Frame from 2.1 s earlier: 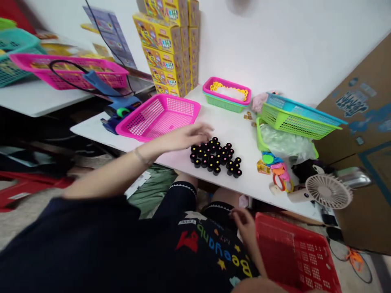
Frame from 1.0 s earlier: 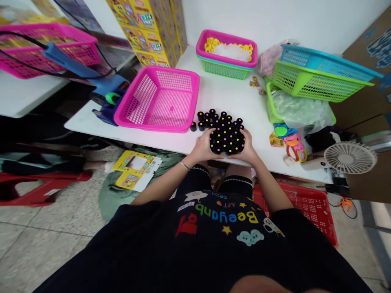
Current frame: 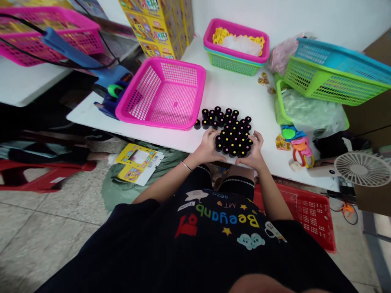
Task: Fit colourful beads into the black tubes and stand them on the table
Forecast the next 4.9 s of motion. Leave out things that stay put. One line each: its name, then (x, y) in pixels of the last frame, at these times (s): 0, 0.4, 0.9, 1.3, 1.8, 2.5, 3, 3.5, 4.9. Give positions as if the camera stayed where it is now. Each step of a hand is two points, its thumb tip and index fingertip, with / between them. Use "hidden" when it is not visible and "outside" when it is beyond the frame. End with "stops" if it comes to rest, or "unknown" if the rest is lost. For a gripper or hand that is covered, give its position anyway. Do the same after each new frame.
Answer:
shallow pink basket: (236, 43) (236, 43) (236, 43) (236, 43) (236, 43) (237, 44) (239, 49) (241, 52) (271, 246)
pile of yellow plastic rings: (235, 37) (235, 37) (235, 37) (235, 37) (235, 37) (233, 35) (234, 40) (235, 41) (255, 205)
white plastic bag of beads: (241, 46) (241, 46) (241, 46) (241, 46) (241, 46) (240, 45) (240, 49) (242, 46) (273, 274)
left hand: (227, 161)/(218, 131) (200, 134)/(192, 118) (199, 106)/(210, 107) (205, 112)/(217, 110) (207, 139)/(209, 127) (207, 142)/(211, 136) (208, 140)/(212, 134) (207, 138)/(212, 135) unknown
right hand: (231, 163)/(246, 134) (245, 152)/(251, 133) (248, 146)/(249, 133) (246, 147)/(248, 133) (253, 110)/(254, 105) (248, 63)/(249, 60) (251, 63)/(250, 63) (250, 61)/(252, 60) (306, 279)/outside

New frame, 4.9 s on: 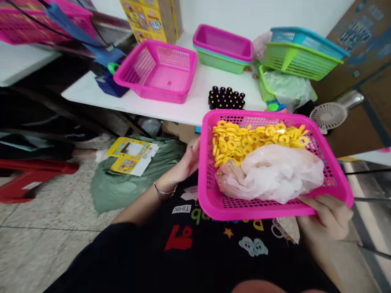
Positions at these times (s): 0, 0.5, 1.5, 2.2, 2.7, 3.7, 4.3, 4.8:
shallow pink basket: (269, 167) (228, 165) (218, 157) stops
pile of yellow plastic rings: (254, 138) (228, 154) (219, 150) stops
white plastic bag of beads: (272, 174) (229, 172) (218, 178) (213, 177) (215, 173) (229, 168) stops
single yellow plastic ring: hidden hidden hidden hidden hidden (234, 170) (230, 170) (227, 175)
right hand: (297, 197)/(306, 196) (241, 189)/(234, 187) (221, 190)/(219, 183) (213, 193)/(210, 183) (221, 182)/(218, 174) (246, 168)/(245, 166) (250, 166)/(247, 166) (245, 169)/(240, 162)

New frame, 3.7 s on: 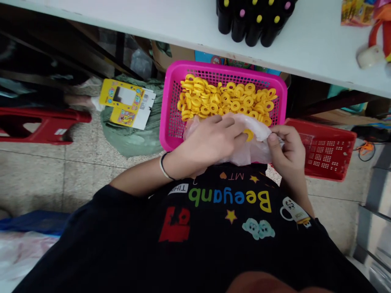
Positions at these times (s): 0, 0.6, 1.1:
single yellow plastic ring: (248, 135) (243, 134) (237, 142)
left hand: (238, 137)/(241, 139) (241, 134)/(235, 139) (234, 145)/(233, 144)
right hand: (269, 136)/(266, 131) (277, 133)/(270, 131) (267, 137)/(261, 125)

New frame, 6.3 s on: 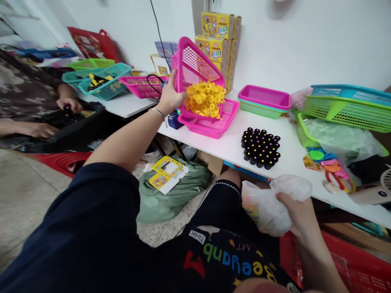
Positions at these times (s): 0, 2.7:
shallow pink basket: (197, 77) (245, 201)
pile of yellow plastic rings: (205, 99) (219, 133)
left hand: (187, 98)/(184, 81) (215, 182)/(227, 175)

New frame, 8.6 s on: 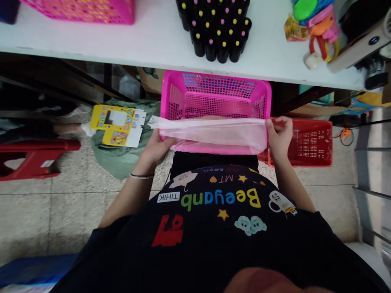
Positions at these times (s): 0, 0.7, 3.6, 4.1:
white plastic bag of beads: (213, 134) (212, 126) (211, 130) (205, 133)
small pink scoop: hidden hidden (226, 133) (217, 126)
left hand: (178, 139)/(169, 130) (168, 119)/(153, 128) (171, 136)/(175, 132) (166, 140)/(168, 134)
right hand: (266, 119)/(271, 119) (229, 152)/(225, 143) (228, 134)/(222, 132) (219, 130)/(217, 129)

